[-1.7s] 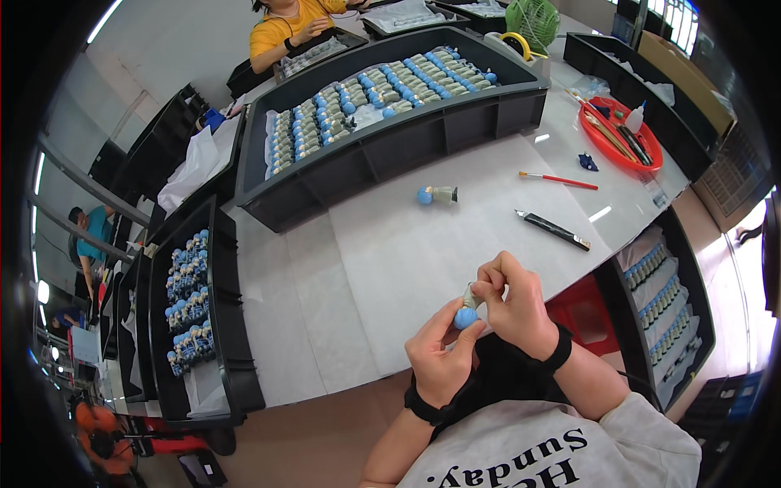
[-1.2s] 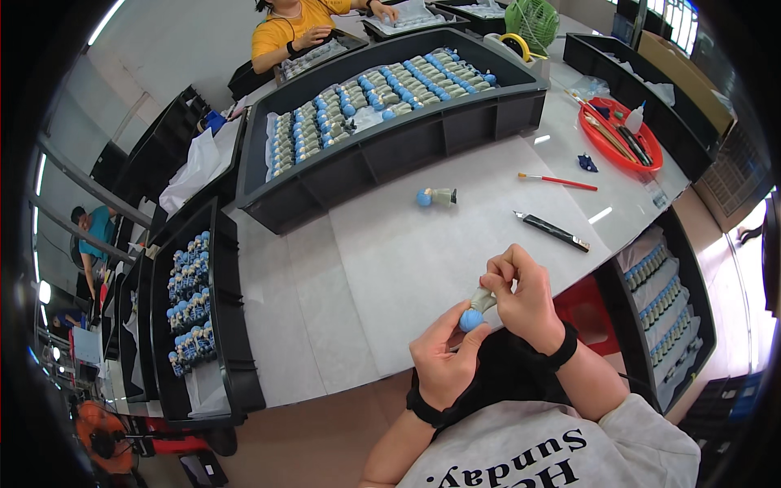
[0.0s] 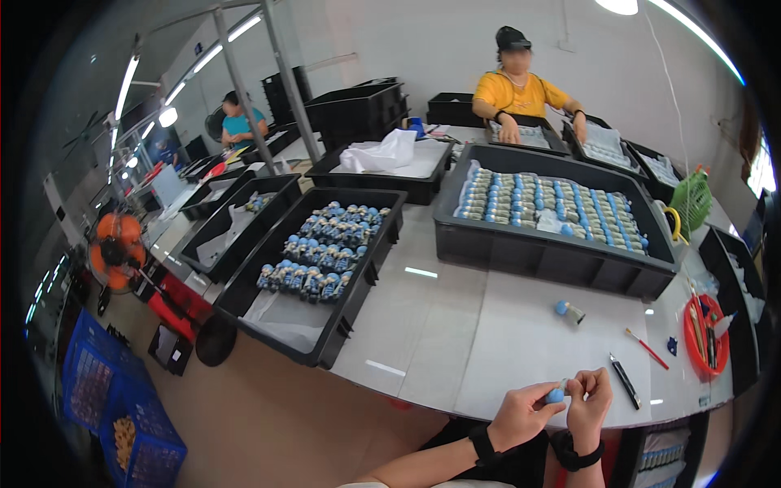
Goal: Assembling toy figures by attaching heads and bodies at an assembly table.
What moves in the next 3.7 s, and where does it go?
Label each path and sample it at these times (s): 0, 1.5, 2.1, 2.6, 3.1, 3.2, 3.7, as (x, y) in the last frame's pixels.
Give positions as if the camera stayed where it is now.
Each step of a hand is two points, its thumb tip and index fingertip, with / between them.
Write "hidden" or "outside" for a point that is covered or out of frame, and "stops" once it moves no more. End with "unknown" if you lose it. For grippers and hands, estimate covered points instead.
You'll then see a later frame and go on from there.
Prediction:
blue-haired toy figure: (558, 392) (575, 374) (568, 375) (564, 377) (560, 372) (562, 373) (566, 377)
small red sanding piece: hidden (623, 350) (606, 353) (591, 356) (587, 364) (584, 372) (584, 372)
left hand: (559, 405)/(560, 384) (569, 390)/(574, 364) (563, 389)/(567, 361) (558, 390)/(563, 363) (552, 383)/(559, 360) (555, 385)/(562, 362) (554, 377)/(559, 357)
right hand: (575, 382)/(589, 390) (619, 348)/(634, 358) (589, 362)/(603, 369) (591, 353)/(607, 355) (590, 359)/(597, 352) (586, 359)/(590, 348) (594, 380)/(574, 377)

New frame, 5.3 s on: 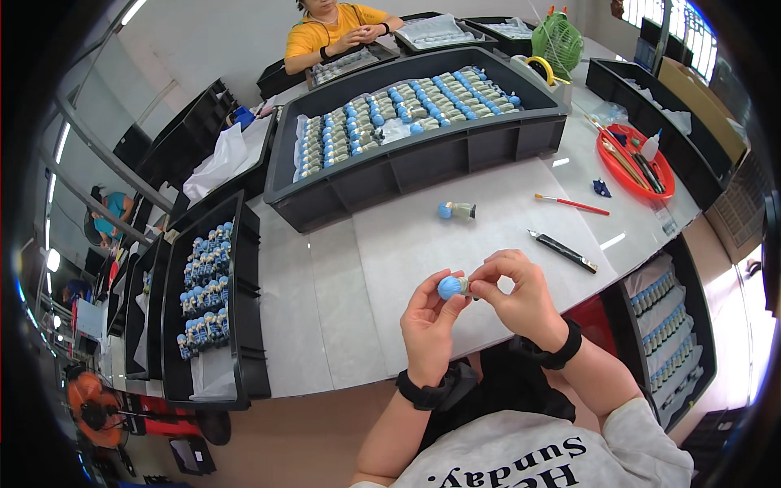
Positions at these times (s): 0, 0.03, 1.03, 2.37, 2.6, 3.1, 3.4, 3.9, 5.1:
blue-haired toy figure: (460, 288) (460, 287) (448, 297) (416, 273) (390, 273) (467, 295) (475, 300) (467, 304) (658, 411)
left hand: (459, 295)/(451, 273) (460, 294)/(451, 272) (453, 305)/(445, 285) (428, 284)/(418, 257) (376, 280)/(372, 253) (449, 306)/(448, 270) (453, 298)/(455, 271) (451, 296)/(462, 276) (504, 301)/(500, 290)
right hand: (479, 287)/(477, 279) (479, 287)/(476, 278) (465, 289)/(465, 283) (505, 276)/(508, 270) (506, 285)/(503, 271) (492, 308)/(478, 284) (489, 321)/(495, 278) (491, 325)/(495, 279) (657, 414)/(659, 415)

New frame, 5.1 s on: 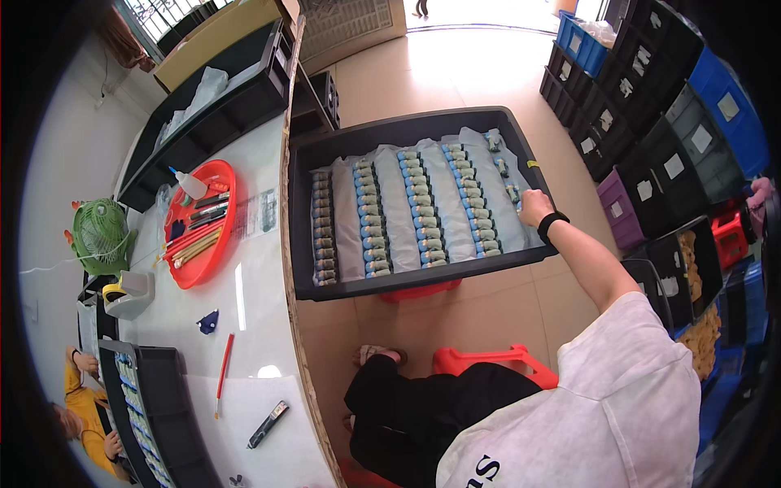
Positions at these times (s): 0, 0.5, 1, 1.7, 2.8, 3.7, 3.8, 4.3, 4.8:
left hand: outside outside outside (287, 463)/(276, 453) (399, 207)/(404, 187) (585, 87)/(580, 94) (561, 69)/(560, 80) (536, 27)/(531, 23) (475, 16)/(466, 12)
right hand: (523, 211)/(525, 205) (530, 224)/(529, 220) (459, 176)/(451, 168) (276, 145)/(265, 139) (670, 154)/(665, 145) (691, 137)/(686, 137) (680, 113)/(676, 112) (639, 54)/(637, 54) outside

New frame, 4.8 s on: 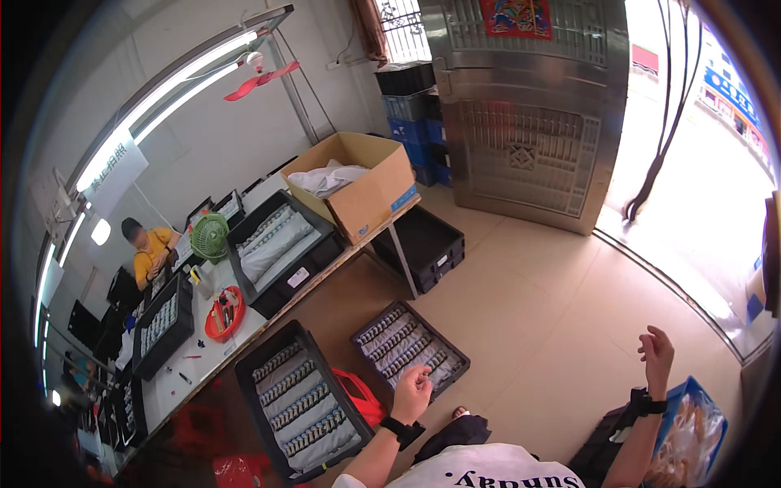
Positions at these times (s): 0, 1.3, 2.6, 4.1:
white liner sheet: (327, 179) (330, 155) (362, 456) (296, 440)
left hand: (427, 381)/(428, 369) (373, 319)/(363, 318) (431, 475)/(420, 473) outside
right hand: (644, 339)/(646, 330) (326, 128)/(324, 129) (434, 453)/(423, 468) (278, 389)/(267, 384)

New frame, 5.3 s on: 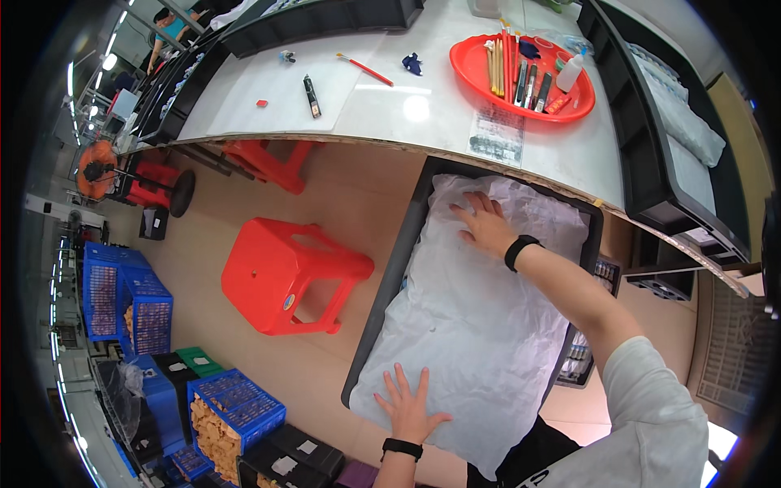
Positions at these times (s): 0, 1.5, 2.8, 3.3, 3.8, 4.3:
white liner sheet: (470, 317) (463, 309) (489, 298) stops
large black plastic crate: (470, 317) (470, 317) (474, 305) (486, 300) stops
left hand: (451, 418)/(424, 372) (467, 400)/(455, 388) (405, 402)/(388, 396) (449, 331)/(444, 307) (484, 351)/(485, 329) (533, 435)/(537, 420)
right hand: (466, 231)/(454, 205) (509, 291)/(506, 272) (492, 433)/(487, 430) (479, 418)/(470, 403) (571, 408)/(571, 398) outside

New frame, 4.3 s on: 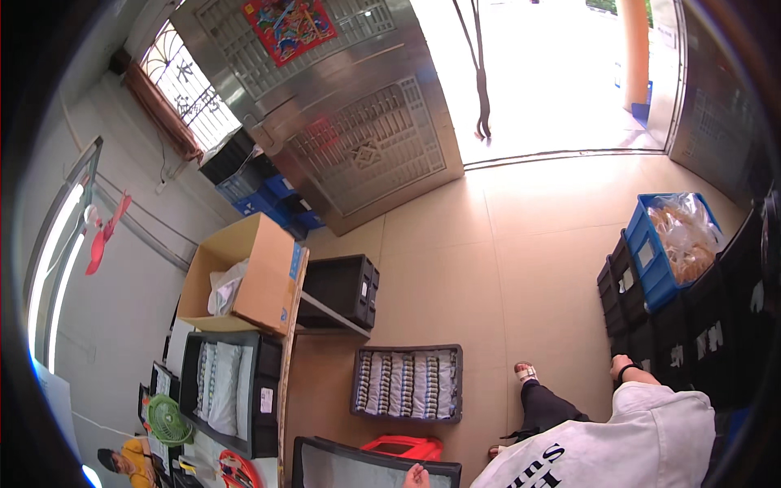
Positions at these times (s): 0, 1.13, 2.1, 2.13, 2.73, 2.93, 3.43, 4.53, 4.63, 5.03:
clear plastic door curtain with black edges: (477, 61) (477, 61) (477, 61) (477, 61) (477, 45) (476, 43) (470, 37) (472, 17) (472, 17) (465, 11)
left hand: (425, 469)/(418, 465) (480, 123)/(477, 125) (473, 54)/(470, 55) (473, 52)/(470, 53) (467, 44)/(463, 42) (466, 43)/(465, 41) (456, 46)/(456, 45) (477, 36)/(475, 33) (484, 32)/(481, 29) (483, 29)/(477, 28)
right hand: (611, 371)/(610, 368) (620, 253)/(619, 254) (507, 58)/(506, 60) (501, 54)/(499, 56) (467, 38)/(469, 36) (466, 40)/(467, 37) (472, 39)/(473, 33) (494, 26)/(499, 23) (489, 25)/(493, 22) (484, 30)/(483, 27)

